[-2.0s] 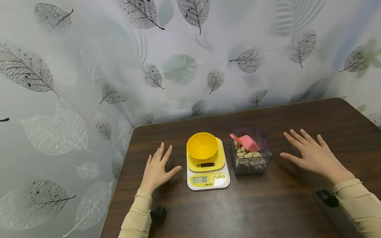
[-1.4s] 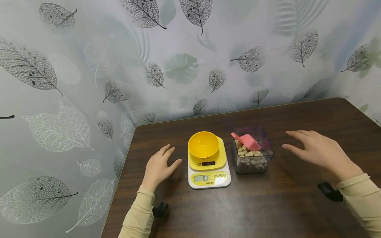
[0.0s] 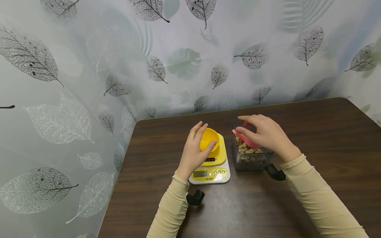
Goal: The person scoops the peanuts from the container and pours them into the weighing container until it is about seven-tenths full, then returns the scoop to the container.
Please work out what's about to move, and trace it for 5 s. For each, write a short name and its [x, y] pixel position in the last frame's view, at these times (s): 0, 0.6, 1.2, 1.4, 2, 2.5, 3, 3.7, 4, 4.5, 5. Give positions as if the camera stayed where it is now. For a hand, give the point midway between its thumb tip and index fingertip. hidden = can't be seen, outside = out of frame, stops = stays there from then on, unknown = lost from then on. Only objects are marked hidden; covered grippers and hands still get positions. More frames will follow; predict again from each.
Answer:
pink plastic scoop: [247, 139] [245, 136] [257, 133] [259, 132] [258, 132] [258, 133] [258, 135] stops
left hand: [213, 133] [238, 141] [243, 143] stops
right hand: [240, 125] [235, 132] [254, 123] [259, 120] [266, 118] [269, 121] [270, 121] [270, 123] [270, 123] [271, 125] [275, 124]

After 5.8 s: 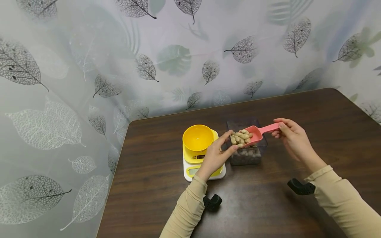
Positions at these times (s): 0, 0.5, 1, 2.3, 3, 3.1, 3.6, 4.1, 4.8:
pink plastic scoop: [257, 133] [259, 132] [260, 131] [263, 120] [238, 110] [234, 109] [218, 119] [217, 124] [216, 126]
scoopful of peanuts: [241, 138] [242, 136] [243, 134] [248, 122] [223, 112] [219, 111] [206, 122] [205, 127] [205, 130]
left hand: [237, 138] [237, 138] [236, 138] [233, 134] [213, 121] [207, 120] [193, 127] [196, 137] [196, 139]
right hand: [278, 122] [281, 123] [282, 122] [287, 112] [262, 100] [257, 100] [239, 108] [237, 114] [236, 117]

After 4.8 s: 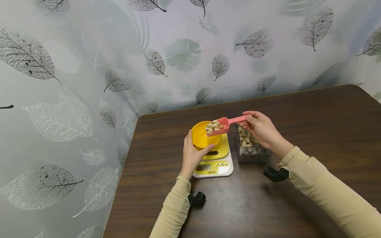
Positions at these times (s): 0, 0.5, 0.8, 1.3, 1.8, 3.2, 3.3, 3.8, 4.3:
pink plastic scoop: [225, 124] [223, 128] [224, 127] [225, 127] [226, 125] [260, 115] [263, 117] [265, 122] [266, 123]
scoopful of peanuts: [214, 127] [210, 135] [205, 140] stops
left hand: [203, 136] [203, 137] [203, 137] [204, 137] [204, 137] [239, 126] [243, 127] [249, 133] [250, 133]
right hand: [246, 114] [243, 114] [243, 113] [244, 112] [247, 111] [290, 99] [294, 99] [285, 103] [276, 102]

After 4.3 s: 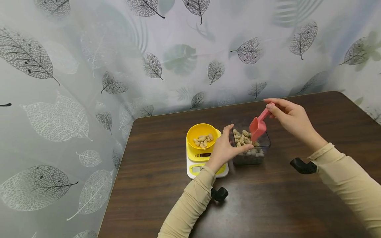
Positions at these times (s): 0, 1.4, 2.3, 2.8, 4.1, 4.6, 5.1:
pink plastic scoop: [260, 124] [256, 132] [253, 133] stops
right hand: [268, 104] [266, 122] [268, 123] [266, 124] [266, 124] [267, 123] [269, 122]

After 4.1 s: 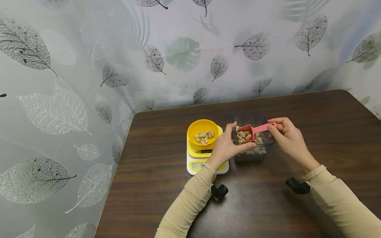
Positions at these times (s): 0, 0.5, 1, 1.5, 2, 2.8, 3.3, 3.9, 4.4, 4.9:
pink plastic scoop: [252, 132] [253, 132] [254, 132] [259, 132] [260, 131] [262, 132] [262, 127] [250, 114] [226, 113] [221, 119]
scoopful of peanuts: [243, 136] [243, 135] [244, 137] [245, 136] [245, 135] [247, 133] [247, 128] [235, 115] [213, 115] [209, 121]
left hand: [246, 133] [246, 133] [246, 134] [246, 134] [246, 134] [247, 134] [245, 130] [232, 120] [211, 120] [203, 128]
right hand: [271, 123] [272, 122] [274, 121] [281, 119] [283, 122] [286, 126] [287, 121] [276, 107] [251, 107] [245, 111]

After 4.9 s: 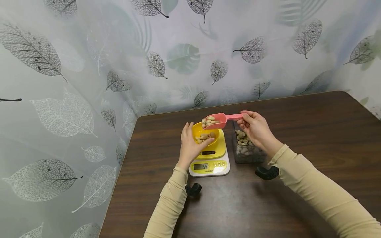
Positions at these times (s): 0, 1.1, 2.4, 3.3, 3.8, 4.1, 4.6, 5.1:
pink plastic scoop: [221, 120] [219, 127] [221, 122] [223, 117] [247, 114] [256, 118] [259, 124] [260, 126]
scoopful of peanuts: [210, 122] [207, 132] hidden hidden hidden hidden hidden hidden
left hand: [204, 129] [203, 134] [203, 134] [207, 129] [226, 125] [236, 128] [245, 133] [246, 135]
right hand: [244, 112] [237, 115] [238, 111] [246, 105] [275, 102] [285, 104] [281, 106] [271, 106]

